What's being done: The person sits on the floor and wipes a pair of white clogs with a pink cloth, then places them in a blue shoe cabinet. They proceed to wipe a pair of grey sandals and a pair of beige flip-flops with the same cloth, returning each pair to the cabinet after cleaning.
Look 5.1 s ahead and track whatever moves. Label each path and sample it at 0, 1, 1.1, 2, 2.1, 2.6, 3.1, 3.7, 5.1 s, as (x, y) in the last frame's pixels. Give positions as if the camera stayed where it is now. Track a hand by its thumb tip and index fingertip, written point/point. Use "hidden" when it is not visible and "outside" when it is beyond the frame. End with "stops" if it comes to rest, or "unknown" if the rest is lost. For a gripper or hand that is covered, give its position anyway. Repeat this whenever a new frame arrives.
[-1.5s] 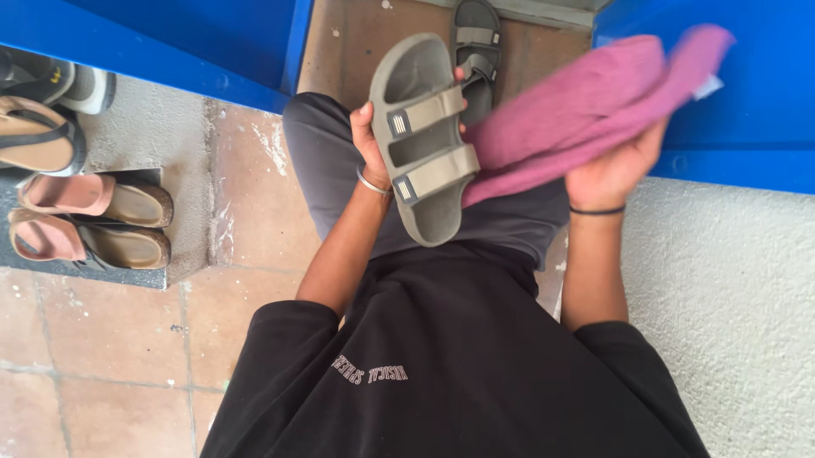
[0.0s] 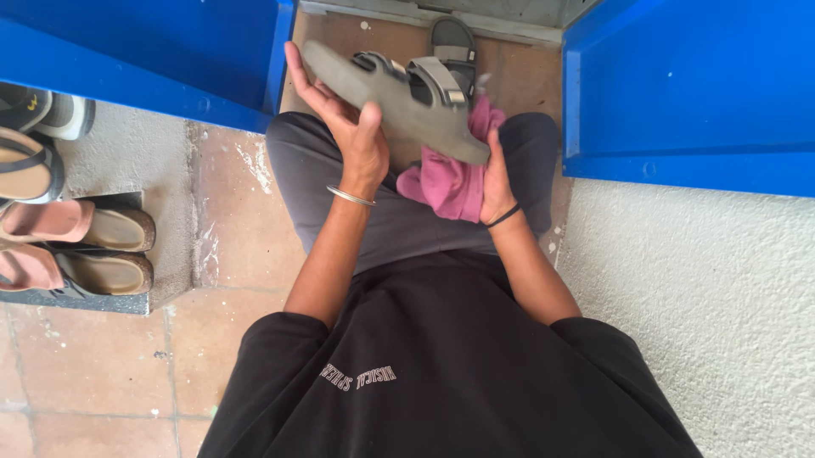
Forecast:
grey two-strap sandal: (397, 102) (356, 72) (356, 69) (401, 62) stops
grey two-strap sandal: (452, 57) (452, 57) (452, 57) (468, 48) (479, 47) (496, 110) (468, 101) (409, 181) (445, 120)
pink cloth: (452, 176) (499, 176) (492, 173) (518, 157) (524, 158) (452, 88) (509, 148) (459, 95) (494, 106)
left hand: (369, 116)/(291, 54) (346, 42)/(319, 40) (379, 23)/(337, 16) (439, 85)/(452, 91) (435, 87)/(449, 92) (378, 128)/(466, 92) (347, 145)/(430, 86) (431, 159)/(458, 170) (425, 129)/(453, 132)
right hand: (492, 133)/(444, 130) (517, 168)/(507, 163) (524, 170)/(518, 158) (561, 159)/(546, 141) (571, 153)/(555, 136) (507, 142)/(503, 98) (524, 137)/(525, 106) (447, 126)/(459, 91) (454, 121)/(487, 85)

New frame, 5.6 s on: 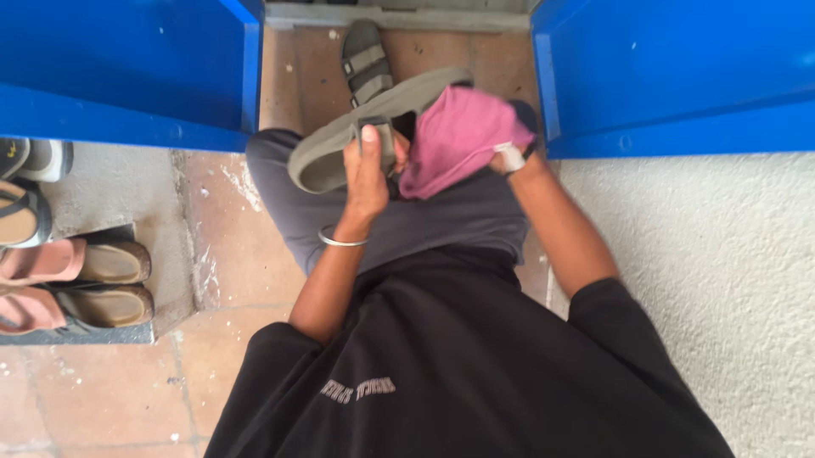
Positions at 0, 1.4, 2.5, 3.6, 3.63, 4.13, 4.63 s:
grey two-strap sandal: (369, 130) (390, 146) (385, 114) (358, 111) (348, 110) (305, 95) (377, 152)
pink cloth: (461, 137) (418, 42) (442, 159) (396, 142) (393, 145) (495, 160) (430, 84)
left hand: (355, 128)/(394, 155) (307, 137)/(372, 119) (348, 132)/(374, 96) (302, 135)/(355, 95) (294, 134)/(347, 93) (230, 111)/(300, 58) (342, 149)/(389, 120)
right hand: (494, 68)/(487, 47) (415, 70)/(405, 54) (412, 168)/(435, 113) (372, 226)/(363, 154) (369, 230)/(364, 154) (544, 152)/(527, 141) (395, 163)/(396, 138)

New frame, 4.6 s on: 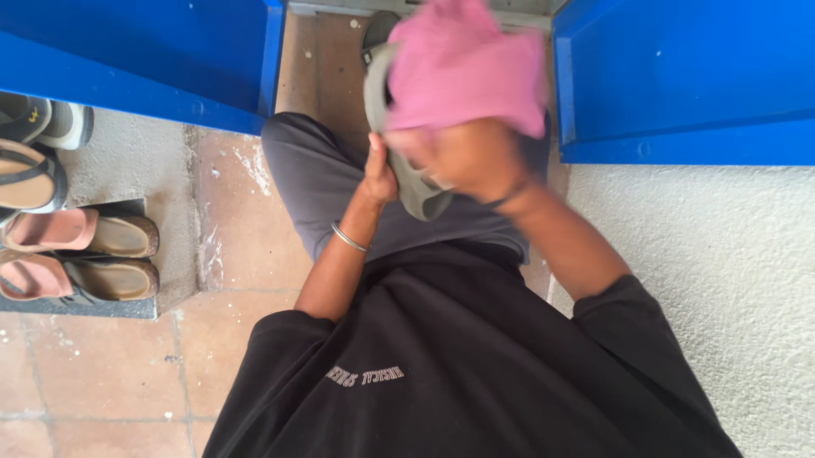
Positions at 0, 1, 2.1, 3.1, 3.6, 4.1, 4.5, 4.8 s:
grey two-strap sandal: (401, 140) (411, 143) (424, 163) (369, 93) (347, 87) (328, 84) (437, 103) (476, 42)
pink cloth: (465, 74) (543, 75) (470, 121) (462, 192) (452, 189) (444, 191) (465, 184) (458, 141)
left hand: (367, 133)/(415, 109) (363, 142)/(413, 121) (397, 165)/(419, 123) (313, 111)/(379, 80) (291, 116)/(347, 76) (286, 106)/(323, 68) (398, 94)/(413, 81) (386, 94)/(358, 75)
right hand: (423, 150)/(425, 126) (612, 63)/(574, 25) (461, 103)/(445, 84) (437, 255)/(424, 175) (406, 257)/(401, 185) (444, 200)/(442, 190) (455, 148)/(452, 138) (473, 74)/(474, 107)

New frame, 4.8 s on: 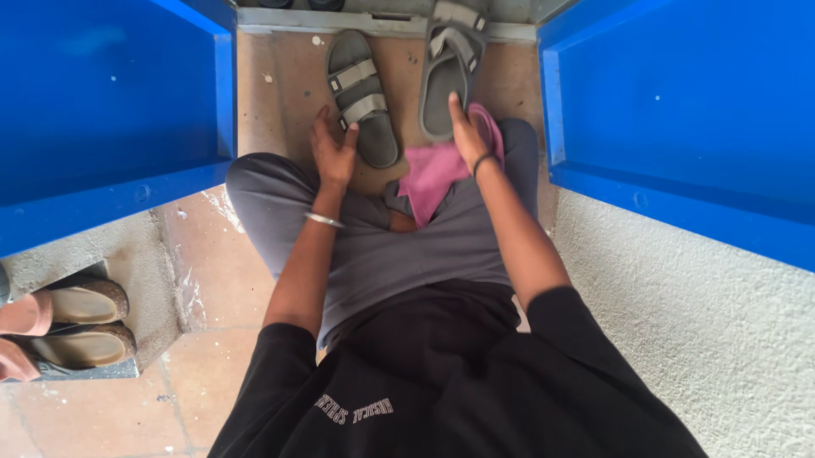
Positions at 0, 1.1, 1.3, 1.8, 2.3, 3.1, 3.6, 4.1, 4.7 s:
grey two-strap sandal: (360, 98) (373, 143) (330, 151) (390, 123) (363, 142) (364, 145) (383, 187) (400, 213) (347, 161)
grey two-strap sandal: (452, 64) (450, 107) stops
pink cloth: (439, 168) (414, 253) (417, 235) (400, 254) (438, 279) (414, 235) (521, 216) (422, 195) (436, 249)
left hand: (357, 125)/(325, 106) (282, 233)/(298, 158) (250, 211)/(336, 148) (325, 196)/(393, 157) (291, 218)/(357, 171) (294, 210)/(353, 166) (327, 239)/(381, 196) (378, 277)/(404, 192) (302, 228)/(350, 174)
right hand: (451, 99)/(454, 128) (403, 228)/(394, 201) (417, 213)/(424, 205) (391, 287)/(372, 250) (406, 375)/(386, 304) (355, 337)/(366, 251) (522, 282)/(503, 206) (422, 269)/(442, 214) (413, 330)/(407, 267)

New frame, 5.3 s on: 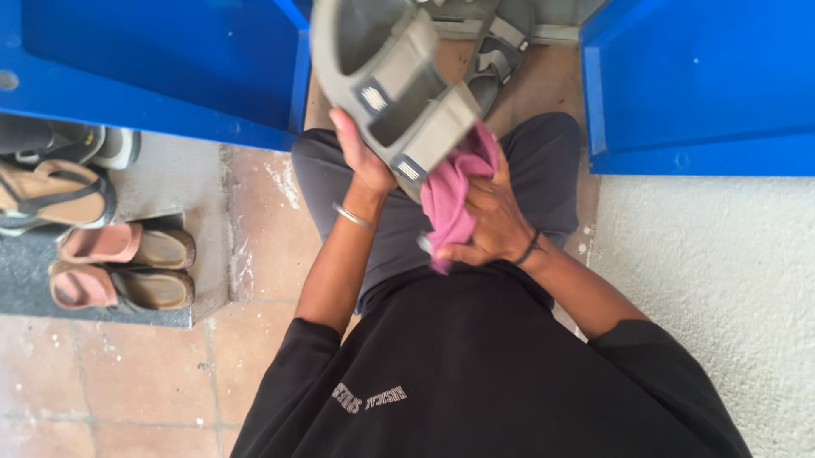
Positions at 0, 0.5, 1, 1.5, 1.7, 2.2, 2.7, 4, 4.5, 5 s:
grey two-strap sandal: (392, 92) (378, 113) (374, 96) (418, 79) (432, 58) (426, 60) (444, 61) hidden outside outside
grey two-strap sandal: (499, 53) (499, 53) (499, 53) (496, 48) (492, 34) (492, 25) (494, 30) hidden outside outside
pink cloth: (456, 191) (442, 198) (445, 198) (448, 134) (448, 134) (448, 134) (445, 145) (468, 177) (455, 173) (455, 167)
left hand: (344, 119)/(399, 85) (328, 132)/(364, 96) (326, 101)/(361, 77) (381, 58)/(403, 65) (397, 46)/(410, 48) (440, 123)/(403, 107) (429, 149)/(422, 134) (476, 175)/(473, 167) (461, 165)/(460, 160) (461, 160)/(459, 156)
right hand: (435, 253)/(432, 169) (420, 239)/(436, 191) (453, 143)/(471, 150) (475, 107)/(493, 103) (491, 100)/(501, 90) (440, 104)/(487, 70) (462, 69)/(474, 70) unknown

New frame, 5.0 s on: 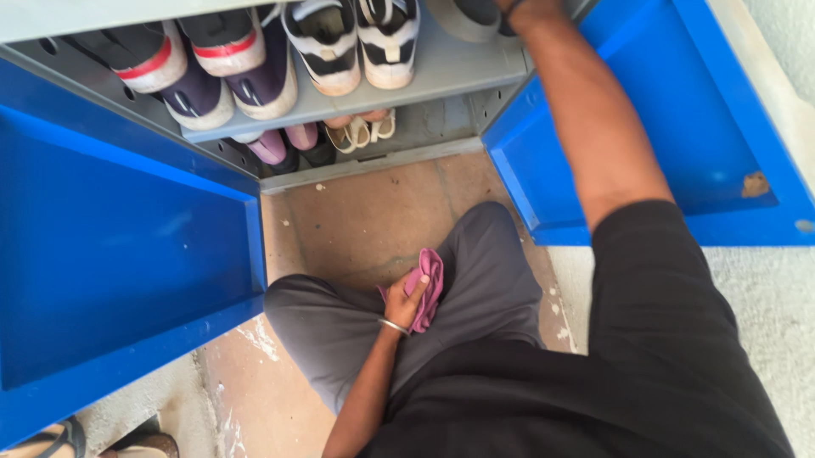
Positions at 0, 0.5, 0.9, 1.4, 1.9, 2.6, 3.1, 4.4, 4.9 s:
grey two-strap sandal: (463, 15) (443, 45) (443, 45) (443, 45) (451, 32) (446, 18) (447, 16) (445, 26) (445, 26)
grey two-strap sandal: (512, 19) (510, 27) (508, 36) (508, 36) (508, 36) (500, 15) (499, 7) (505, 29) (505, 29)
pink cloth: (423, 288) (421, 292) (418, 293) (422, 295) (406, 263) (406, 263) (406, 263) (400, 262) (372, 282)
left hand: (426, 280)/(423, 274) (424, 282)/(422, 275) (419, 284)/(420, 277) (422, 283)/(419, 276) (436, 170)/(431, 147) (465, 104)/(458, 20) (469, 59)/(472, 16) (396, 278)/(379, 257) (351, 278)/(354, 271)
right hand: (475, 21)/(491, 13) (433, 70)/(449, 47) (365, 53)/(386, 29) (405, 99)/(420, 58) (447, 86)/(432, 47) (502, 50)/(504, 10) (502, 54)/(498, 20) unknown

